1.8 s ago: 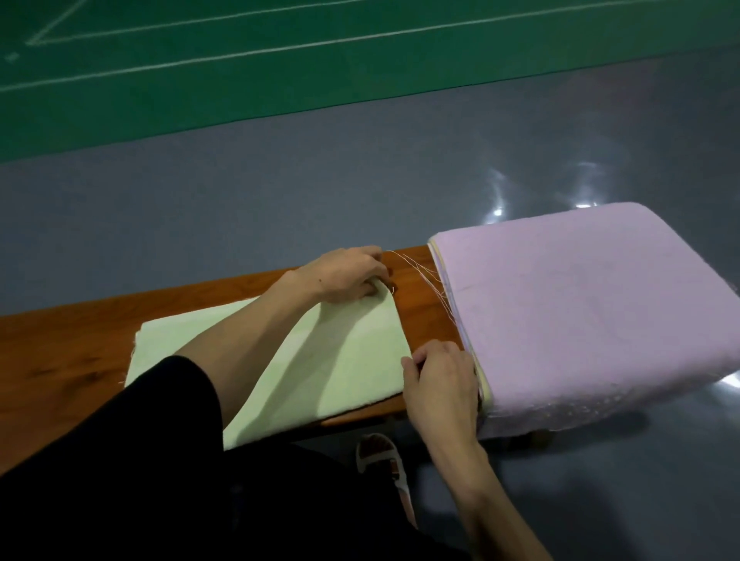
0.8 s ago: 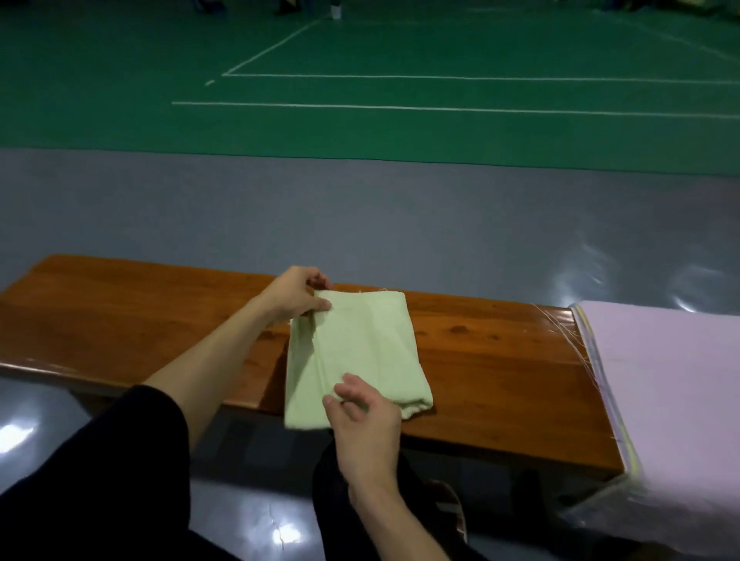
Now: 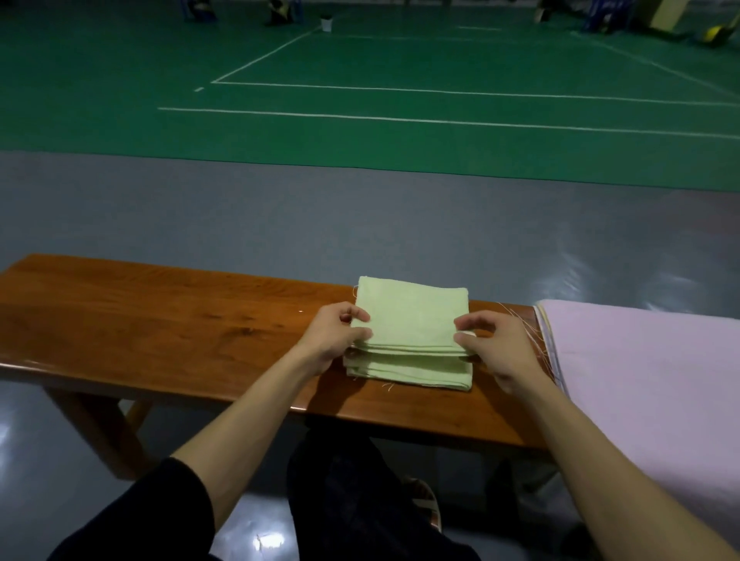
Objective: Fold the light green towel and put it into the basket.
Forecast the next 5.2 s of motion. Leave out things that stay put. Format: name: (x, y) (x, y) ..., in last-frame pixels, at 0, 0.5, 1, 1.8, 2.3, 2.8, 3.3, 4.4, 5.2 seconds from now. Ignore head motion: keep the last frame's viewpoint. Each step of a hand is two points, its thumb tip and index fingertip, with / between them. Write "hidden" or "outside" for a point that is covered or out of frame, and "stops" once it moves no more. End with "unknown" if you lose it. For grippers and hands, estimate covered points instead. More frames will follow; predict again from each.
light green towel: (410, 331) (412, 335) (416, 336) (416, 345) (422, 335) (421, 361) (422, 368) (350, 372) outside
left hand: (368, 332)/(370, 318) (366, 347)/(367, 333) (416, 336)/(406, 292) (378, 298)/(377, 288) (381, 285)/(378, 285) (372, 343)/(368, 337) (417, 336)/(418, 332) (338, 378)/(306, 341) outside
right hand: (455, 336)/(455, 324) (454, 362)/(458, 347) (420, 334)/(440, 291) (454, 308)/(455, 297) (469, 300)/(472, 291) (470, 356)/(477, 344) (424, 336)/(432, 312) (373, 373)/(384, 333) outside

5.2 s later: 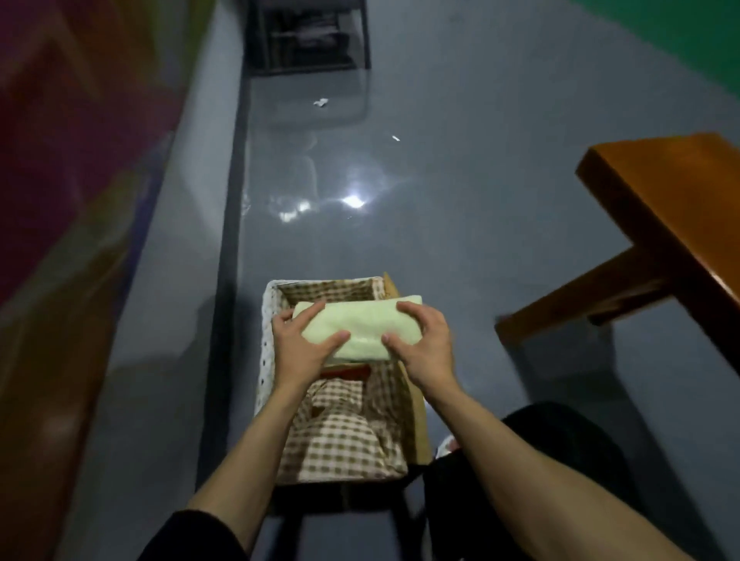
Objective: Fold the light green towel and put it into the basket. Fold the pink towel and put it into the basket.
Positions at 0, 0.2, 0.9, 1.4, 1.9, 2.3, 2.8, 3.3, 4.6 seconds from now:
light green towel: (358, 329) (327, 336) (329, 341) (330, 344) (333, 350) (333, 350) hidden hidden hidden
left hand: (347, 333)/(324, 303) (318, 340)/(299, 317) (319, 338)/(310, 326) (325, 349)/(301, 332) (334, 335)/(319, 309) (646, 396)/(632, 340) unknown
right hand: (381, 338)/(393, 308) (344, 343)/(354, 317) (333, 344)/(356, 328) (332, 349)/(358, 329) (347, 336)/(368, 311) outside unknown

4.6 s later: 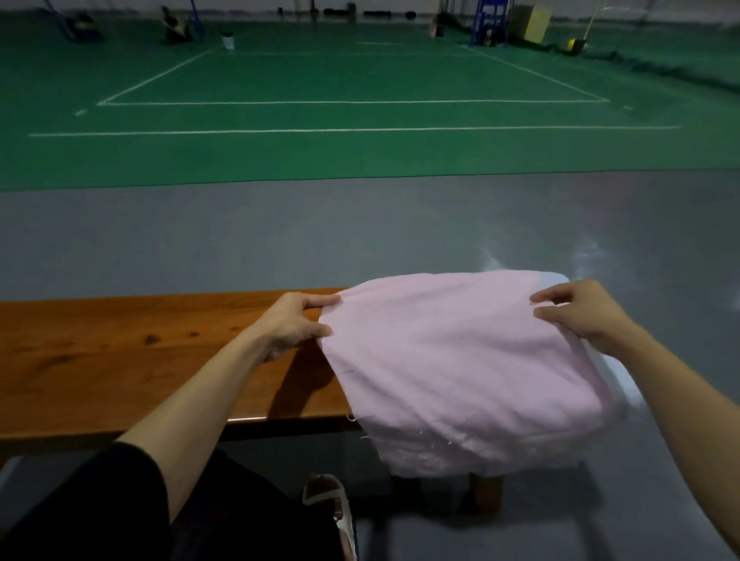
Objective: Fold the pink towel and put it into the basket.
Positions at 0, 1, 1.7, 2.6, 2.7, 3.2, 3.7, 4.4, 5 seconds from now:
pink towel: (462, 353) (173, 356) (189, 368) (96, 343) (97, 348) (110, 333) (183, 207) (166, 333) (159, 379)
left hand: (329, 334)/(338, 301) (80, 348)/(101, 336) (84, 381)/(94, 361) outside outside (20, 248)/outside (94, 178)/(90, 164) (71, 372)/(66, 372) (67, 427)/(64, 418)
right hand: (538, 314)/(532, 303) (314, 339)/(317, 323) (318, 371)/(317, 351) (306, 256)/(313, 253) (312, 258)/(319, 259) (311, 241)/(310, 250) (306, 173)/(322, 159) (313, 344)/(324, 340) (308, 386)/(323, 379)

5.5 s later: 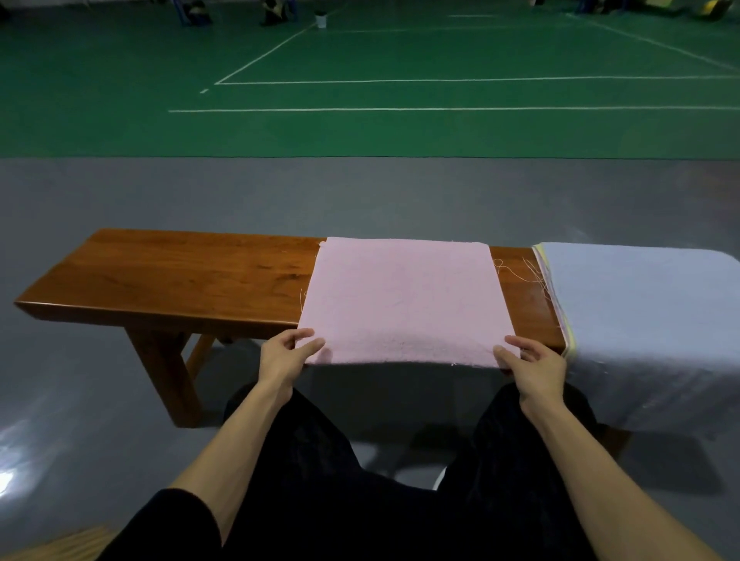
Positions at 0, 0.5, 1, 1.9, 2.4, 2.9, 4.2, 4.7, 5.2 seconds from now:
pink towel: (405, 301) (407, 307) (411, 296) (411, 296) (411, 286) (408, 300) (408, 307) (412, 310) (412, 316)
left hand: (319, 341)/(311, 332) (311, 366)/(308, 340) (335, 278)/(326, 268) (336, 249)/(330, 238) (326, 242)/(333, 218) (325, 267)/(320, 256) (325, 243)/(326, 243) (322, 263)/(323, 261) (313, 292)/(317, 289)
right hand: (496, 350)/(505, 338) (500, 360)/(511, 352) (491, 288)/(502, 279) (480, 256)/(487, 244) (492, 232)/(492, 218) (490, 265)/(496, 262) (476, 246)/(478, 247) (485, 260)/(480, 257) (506, 275)/(502, 275)

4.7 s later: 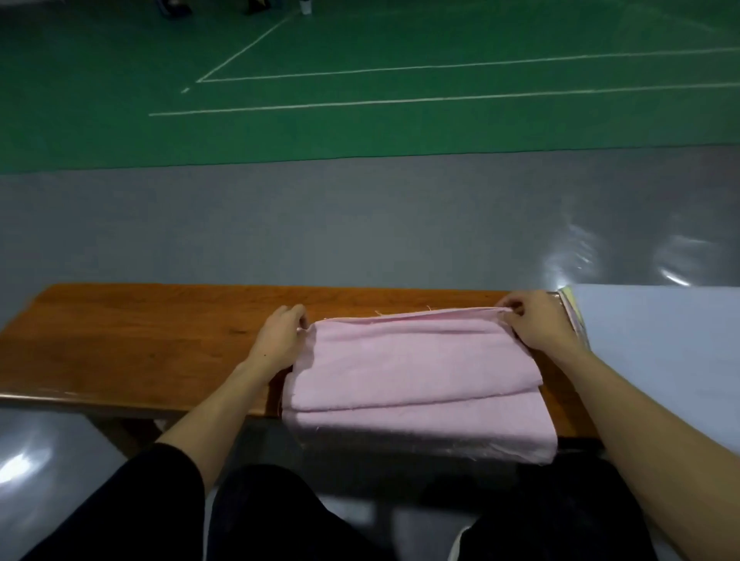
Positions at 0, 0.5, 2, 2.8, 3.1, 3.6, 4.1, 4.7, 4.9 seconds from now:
pink towel: (416, 382) (418, 410) (420, 397) (410, 365) (411, 366) (410, 368) (410, 365) (411, 294) (408, 357)
left hand: (305, 328)/(306, 327) (291, 384)/(296, 382) (298, 320)/(317, 326) (314, 337)/(309, 322) (307, 336)/(312, 323) (303, 357)/(313, 342) (299, 338)/(305, 314) (281, 312)/(283, 291) (290, 392)/(296, 373)
right hand: (502, 318)/(496, 313) (535, 357)/(530, 356) (521, 317)/(508, 321) (507, 353)/(520, 329) (520, 348)/(514, 326) (512, 368)/(505, 348) (518, 339)/(520, 317) (540, 317)/(541, 292) (529, 391)/(529, 370)

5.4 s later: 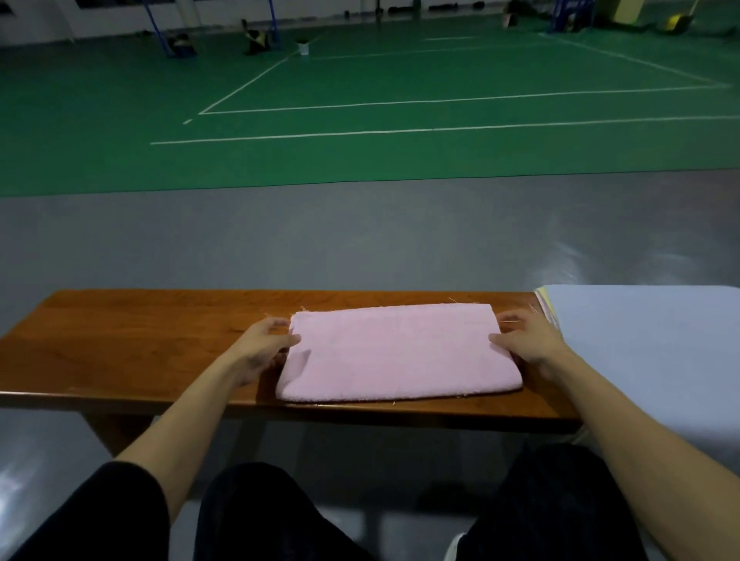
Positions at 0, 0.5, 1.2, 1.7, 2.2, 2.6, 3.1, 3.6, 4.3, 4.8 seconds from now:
pink towel: (398, 353) (400, 352) (398, 343) (398, 342) (398, 342) (407, 346) (391, 339) (345, 340) (405, 332) (407, 335)
left hand: (301, 339)/(292, 323) (302, 312)/(312, 312) (307, 304)/(307, 293) (364, 356)/(360, 314) (462, 298)/(471, 298) (480, 297)/(490, 300) (436, 284)/(440, 284) (307, 307)/(310, 293) (371, 341)/(377, 328) (377, 350)/(375, 326)
right hand: (489, 337)/(494, 321) (476, 314)/(476, 307) (473, 304)/(477, 293) (425, 354)/(445, 313) (496, 360)/(511, 367) (505, 348)/(512, 350) (475, 347)/(486, 339) (302, 385)/(310, 362) (449, 344)/(449, 333) (445, 361)/(449, 342)

